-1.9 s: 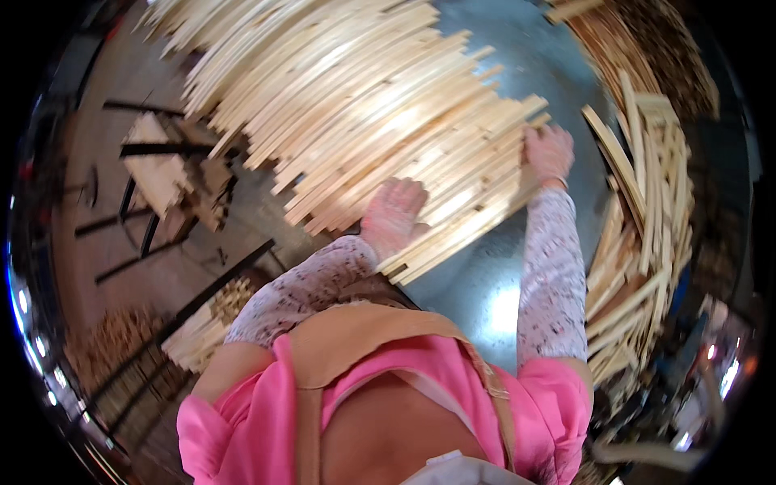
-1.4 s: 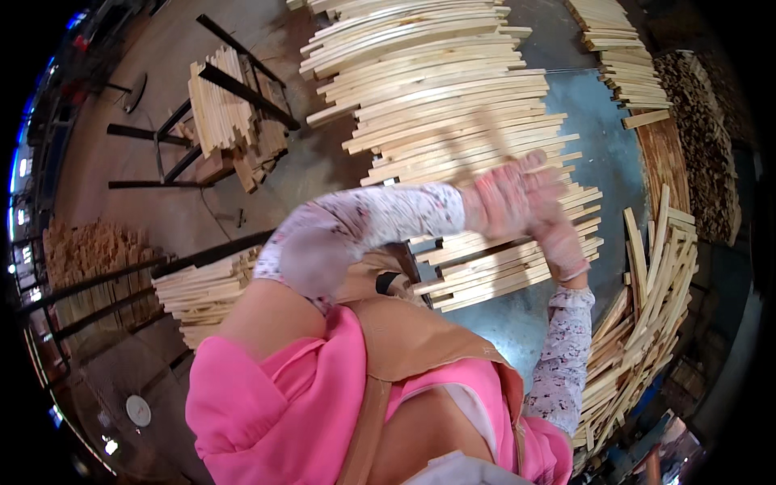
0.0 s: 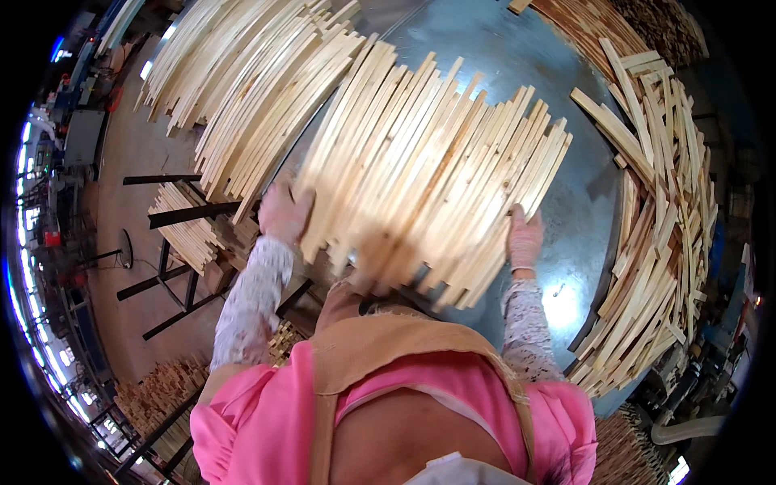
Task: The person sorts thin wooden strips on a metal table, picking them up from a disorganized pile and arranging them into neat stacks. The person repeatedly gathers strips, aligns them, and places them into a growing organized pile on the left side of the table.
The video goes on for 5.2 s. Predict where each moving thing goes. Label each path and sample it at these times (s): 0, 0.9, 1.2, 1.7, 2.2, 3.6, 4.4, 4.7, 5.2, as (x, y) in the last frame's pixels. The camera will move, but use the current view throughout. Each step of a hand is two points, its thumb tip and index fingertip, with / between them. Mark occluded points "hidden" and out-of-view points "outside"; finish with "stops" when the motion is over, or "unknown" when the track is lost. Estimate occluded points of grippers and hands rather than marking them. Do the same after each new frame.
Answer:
wide batch of wooden strips: (418, 179) (463, 195) (460, 193) (427, 191) (427, 183) (363, 169) (355, 161) stops
small bundle of short wooden strips: hidden hidden hidden (545, 238) (560, 223) (560, 223) (538, 240) (537, 243) (570, 283)
left hand: (312, 192)/(288, 187) (384, 156)/(368, 125) (389, 147)/(361, 119) (386, 154)/(362, 128) (380, 150)/(367, 121) (299, 164)/(310, 136) (535, 207)/(519, 175) (535, 222)/(510, 188) (510, 233)/(509, 168)
right hand: (515, 203)/(524, 201) (552, 188)/(559, 176) (553, 145)/(585, 130) (516, 128)/(529, 113) (476, 147)/(500, 127) (378, 241)/(401, 221) (574, 220)/(581, 217) (556, 242)/(565, 229) (584, 280)/(595, 244)

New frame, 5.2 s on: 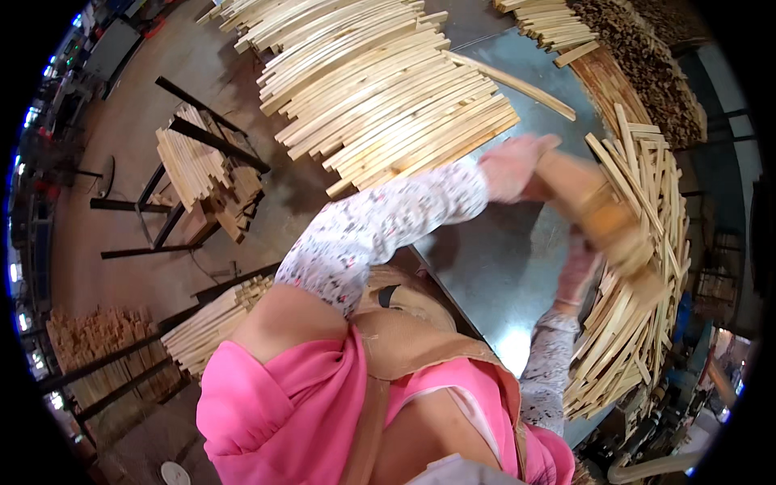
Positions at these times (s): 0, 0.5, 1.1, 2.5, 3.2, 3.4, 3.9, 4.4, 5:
wide batch of wooden strips: (418, 127) (418, 127) (418, 127) (418, 127) (418, 127) (440, 167) (470, 175) (476, 175) (461, 82)
small bundle of short wooden strips: (600, 218) (471, 210) (435, 118) (435, 118) (435, 118) hidden hidden hidden hidden
left hand: (556, 183)/(558, 140) (441, 187)/(451, 178) (327, 53)/(310, 36) (207, 164)/(197, 164) (299, 194)/(300, 191) (307, 173)/(316, 187) (347, 223)/(352, 212) (418, 177)/(412, 144) (429, 84)/(428, 54)
right hand: (596, 247)/(601, 227) (483, 255)/(500, 240) (378, 108)/(393, 102) (223, 129)/(223, 128) (507, 250)/(526, 265) (491, 247)/(498, 243) (510, 233)/(520, 232) (502, 234)/(520, 233) (530, 176)/(546, 173)

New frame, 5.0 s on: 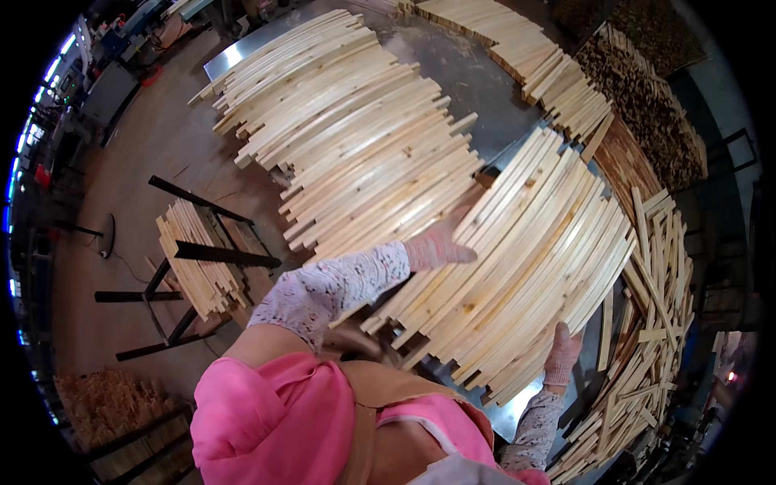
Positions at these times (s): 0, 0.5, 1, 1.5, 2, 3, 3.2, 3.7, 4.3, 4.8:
wide batch of wooden strips: (515, 267) (350, 119) (335, 117) (334, 107) stops
batch of knotty wooden strips: (382, 182) (382, 182) (382, 182) (382, 182) (408, 229) (373, 107) (312, 55) (288, 60) stops
handful of wooden strips: hidden hidden hidden hidden hidden hidden hidden hidden (330, 118) (334, 71)
left hand: (478, 257)/(471, 199) (320, 88)/(327, 66) (316, 87)/(317, 66) (286, 254)/(282, 225) (324, 282)/(314, 274) (347, 118)/(356, 77) (284, 47)/(297, 25) (275, 53)/(272, 49) (319, 130)/(319, 105) (297, 92)/(303, 88)
right hand: (560, 322)/(573, 309) (388, 167)/(425, 175) (348, 166)/(394, 176) (447, 291)/(468, 295) (441, 287)/(457, 283) (439, 176)/(464, 164) (356, 94)/(383, 95) (303, 83)/(325, 90) (409, 48)/(422, 53) (395, 154)/(430, 163)

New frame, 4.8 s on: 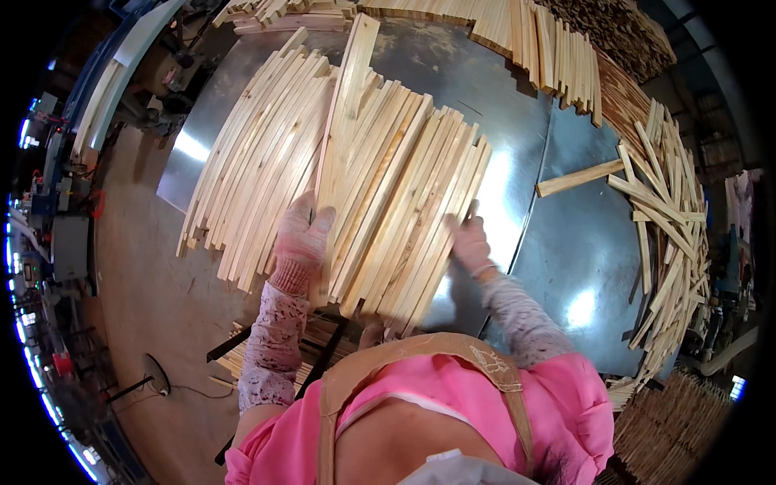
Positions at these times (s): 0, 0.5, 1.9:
handful of wooden strips: (339, 152) (462, 215) (422, 207)
left hand: (330, 215)/(327, 200) (460, 259)/(451, 243) (353, 218)/(343, 191)
right hand: (451, 211)/(480, 198) (461, 235)/(458, 224) (457, 170)/(449, 178)

